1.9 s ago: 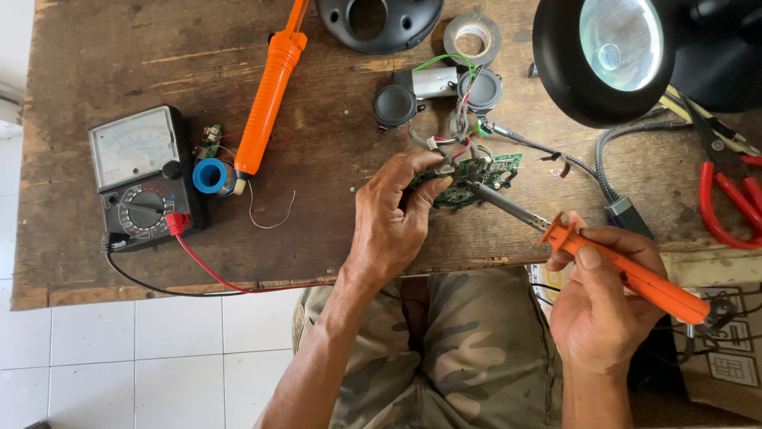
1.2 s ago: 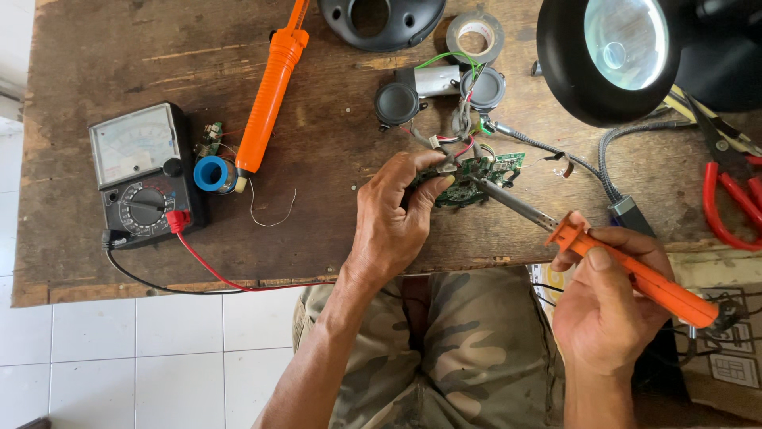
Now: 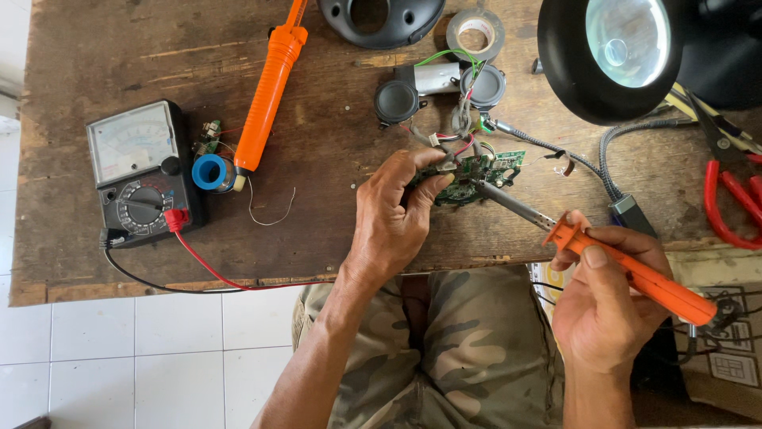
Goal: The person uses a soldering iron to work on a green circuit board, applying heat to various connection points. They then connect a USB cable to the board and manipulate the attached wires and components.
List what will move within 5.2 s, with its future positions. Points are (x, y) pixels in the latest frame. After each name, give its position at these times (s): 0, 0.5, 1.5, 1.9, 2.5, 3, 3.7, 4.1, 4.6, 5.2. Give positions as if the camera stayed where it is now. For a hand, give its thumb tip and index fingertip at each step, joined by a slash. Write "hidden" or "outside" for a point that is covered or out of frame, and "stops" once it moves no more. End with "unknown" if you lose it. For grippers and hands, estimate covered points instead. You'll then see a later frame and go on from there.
orange-handled soldering iron: (601, 251) (602, 252) (614, 252) (676, 295) (742, 319) outside (635, 258) (626, 257) (659, 268) (652, 258)
green circuit board with wires: (470, 178) (470, 177) (469, 177) (466, 176) (472, 177) (477, 174) (478, 181) (477, 184) (491, 191) (479, 143)
left hand: (445, 177)/(440, 160) (445, 176)/(440, 159) (444, 176)/(441, 158) (442, 171)/(438, 152) (469, 199)/(445, 147) (463, 186)/(449, 142) (462, 190)/(450, 149) (466, 215)/(449, 156) (479, 191)/(456, 172) (473, 174)/(449, 173)
right hand: (592, 252)/(593, 236) (595, 252)/(595, 238) (613, 258)/(612, 241) (682, 303)/(672, 278) (744, 335)/(752, 299) outside (626, 252)/(629, 242) (618, 251)/(621, 241) (669, 272)/(663, 256) (659, 269)/(659, 245)

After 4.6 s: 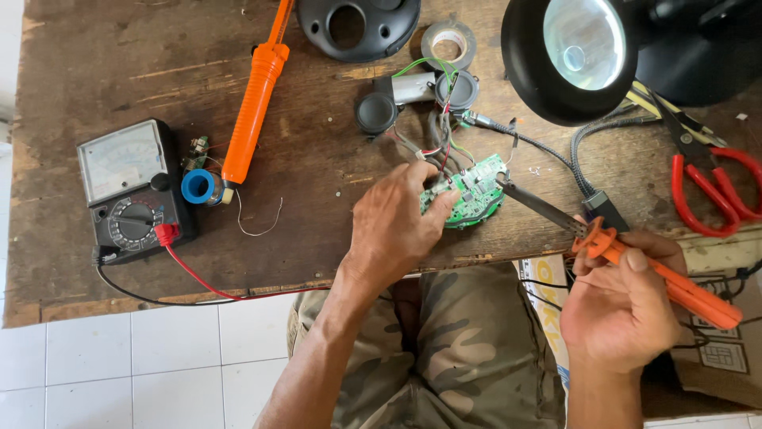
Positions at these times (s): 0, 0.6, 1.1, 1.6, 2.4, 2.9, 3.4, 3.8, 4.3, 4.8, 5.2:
orange-handled soldering iron: (625, 259) (617, 250) (611, 252) (634, 264) (548, 218) stops
green circuit board with wires: (467, 194) (452, 149) (461, 176) (472, 169) (445, 113) (443, 121) (444, 117) stops
left hand: (455, 194)/(434, 177) (448, 178)/(425, 179) (439, 168)/(437, 188) (450, 173)/(458, 166) (434, 133)/(434, 150) (434, 139)/(433, 158) (434, 141)/(437, 154) (431, 141)/(437, 149) (431, 142)/(437, 152) stops
right hand: (633, 262)/(628, 247) (623, 259)/(624, 237) (619, 265)/(617, 239) (642, 283)/(644, 254) (542, 228)/(552, 205) (546, 225)/(555, 205) stops

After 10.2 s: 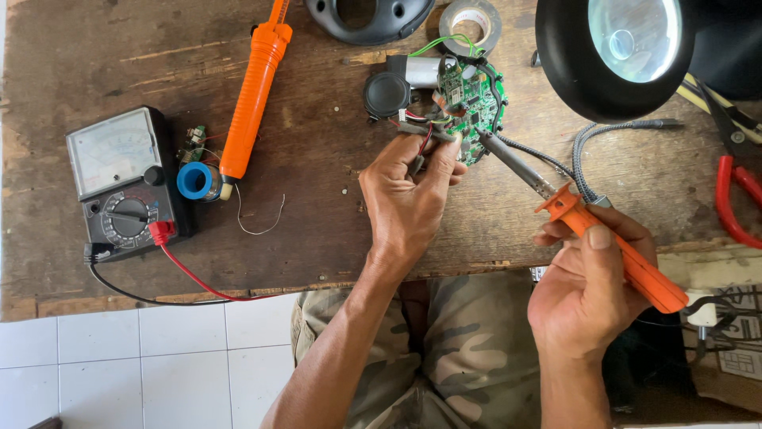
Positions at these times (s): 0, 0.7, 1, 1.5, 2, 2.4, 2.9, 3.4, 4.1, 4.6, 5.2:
orange-handled soldering iron: (589, 226) (577, 227) stops
right hand: (596, 235)/(597, 216) (571, 237)/(588, 223) (570, 240)/(585, 225) (565, 238)/(583, 223) stops

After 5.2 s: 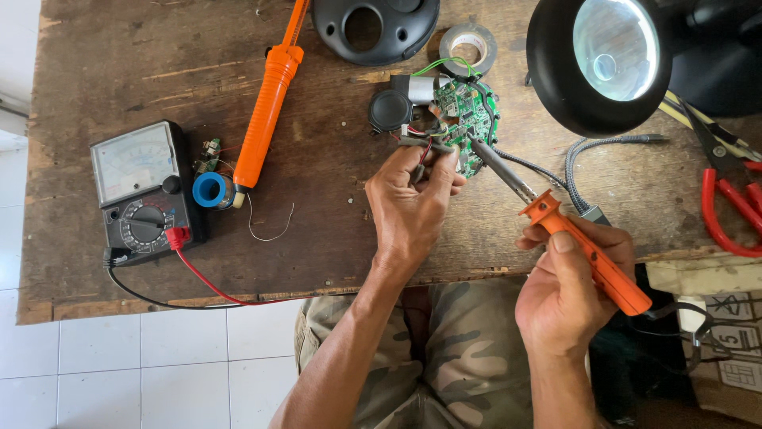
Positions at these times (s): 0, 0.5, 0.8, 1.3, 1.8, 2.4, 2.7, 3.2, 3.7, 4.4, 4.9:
orange-handled soldering iron: (566, 231) (568, 234) (565, 232) (567, 232) (568, 230) (587, 238) (595, 239) (588, 239) (583, 236) (576, 236) (576, 237)
left hand: (450, 152)/(453, 171) (451, 152)/(454, 171) (450, 152)/(454, 171) (450, 152)/(455, 170) (450, 152)/(454, 173) (451, 155)/(447, 186) stops
right hand: (561, 241)/(574, 226) (565, 244)/(574, 227) (562, 241)/(574, 226) (564, 241)/(573, 227) (564, 240)/(575, 224) (587, 246)/(592, 234) (595, 249)/(602, 235) (589, 249)/(591, 235) (584, 244)/(590, 235) (578, 244)/(586, 234) (578, 244)/(587, 236)

